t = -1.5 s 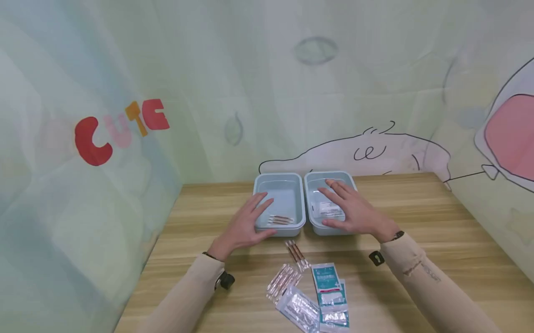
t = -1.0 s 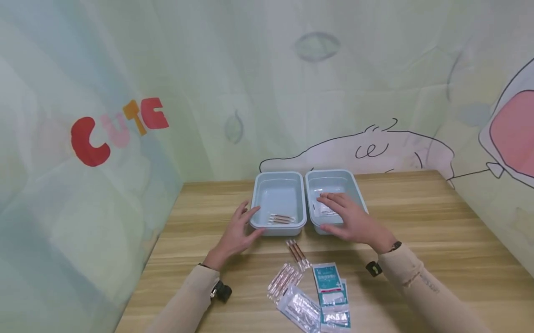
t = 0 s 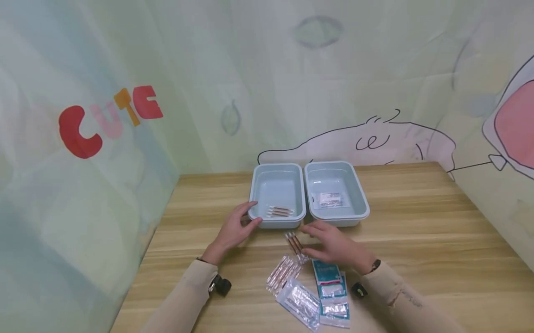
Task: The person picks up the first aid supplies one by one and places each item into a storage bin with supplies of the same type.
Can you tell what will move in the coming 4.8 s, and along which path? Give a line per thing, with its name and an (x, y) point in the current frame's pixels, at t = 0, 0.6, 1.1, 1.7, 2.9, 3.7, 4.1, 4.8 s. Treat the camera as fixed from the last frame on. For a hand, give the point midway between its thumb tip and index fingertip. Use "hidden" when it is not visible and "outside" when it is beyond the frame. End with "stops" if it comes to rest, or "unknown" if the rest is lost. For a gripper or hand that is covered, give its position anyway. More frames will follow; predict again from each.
small bunch of brown iodine swabs: (295, 246) (295, 246) (295, 245) (292, 245) (290, 238) (291, 223) (290, 214) (288, 197)
right hand: (291, 240) (286, 247) (286, 249) (291, 247) (290, 243) (288, 229) (287, 221) (285, 206)

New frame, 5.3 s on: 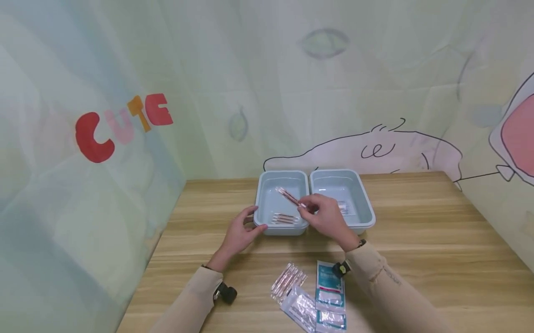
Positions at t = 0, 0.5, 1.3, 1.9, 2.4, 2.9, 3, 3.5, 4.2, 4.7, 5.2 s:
small bunch of brown iodine swabs: (291, 198) (291, 191) (291, 209) stops
right hand: (288, 206) (286, 199) (283, 194) (283, 199) (283, 207) (282, 226) (283, 228) (281, 240) (282, 258) (280, 265) (282, 272)

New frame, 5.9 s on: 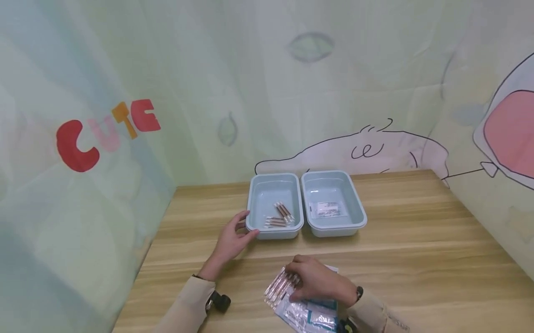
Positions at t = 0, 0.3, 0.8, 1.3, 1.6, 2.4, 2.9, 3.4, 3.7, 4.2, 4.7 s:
large bunch of wrapped iodine swabs: (281, 286) (278, 284) (281, 285) (286, 283) (287, 284) (286, 265) (286, 257) (283, 250) (282, 243) (284, 232) (282, 223)
right hand: (276, 283) (277, 282) (281, 281) (282, 283) (281, 280) (282, 265) (283, 257) (282, 250) (282, 245) (282, 235) (280, 225)

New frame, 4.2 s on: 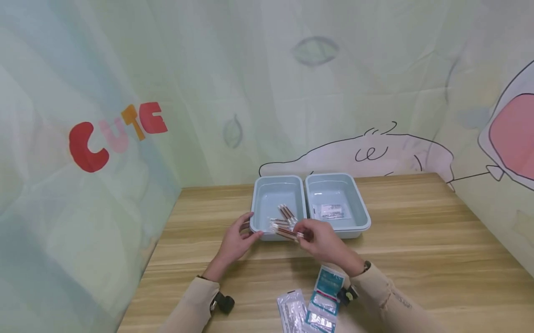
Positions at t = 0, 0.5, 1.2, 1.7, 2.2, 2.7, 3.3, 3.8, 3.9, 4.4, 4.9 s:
large bunch of wrapped iodine swabs: (287, 233) (286, 224) (278, 223) stops
right hand: (286, 236) (283, 226) (283, 218) (294, 214) (314, 204) (329, 201) (342, 202) (349, 207) stops

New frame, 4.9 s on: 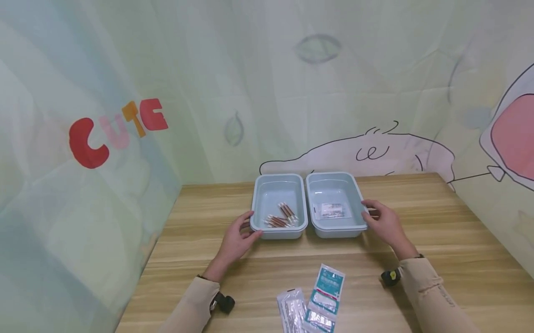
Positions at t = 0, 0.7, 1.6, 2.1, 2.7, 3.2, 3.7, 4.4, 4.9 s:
left hand: (249, 221) (249, 222) (269, 235) (278, 247) (288, 281) (289, 295) (287, 301) stops

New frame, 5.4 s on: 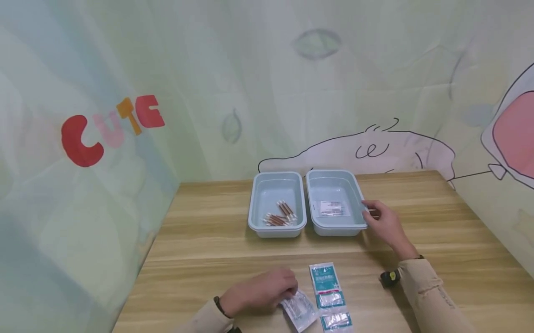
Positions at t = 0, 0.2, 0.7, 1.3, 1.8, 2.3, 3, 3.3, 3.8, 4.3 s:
white and clear sealed packet: (299, 310) (298, 306) (299, 289) (303, 278) (305, 267) (309, 255) (315, 238) (318, 233) (325, 222) (326, 218)
left hand: (282, 293) (282, 290) (281, 275) (284, 266) (286, 256) (288, 246) (294, 230) (297, 226) (304, 216) (306, 211)

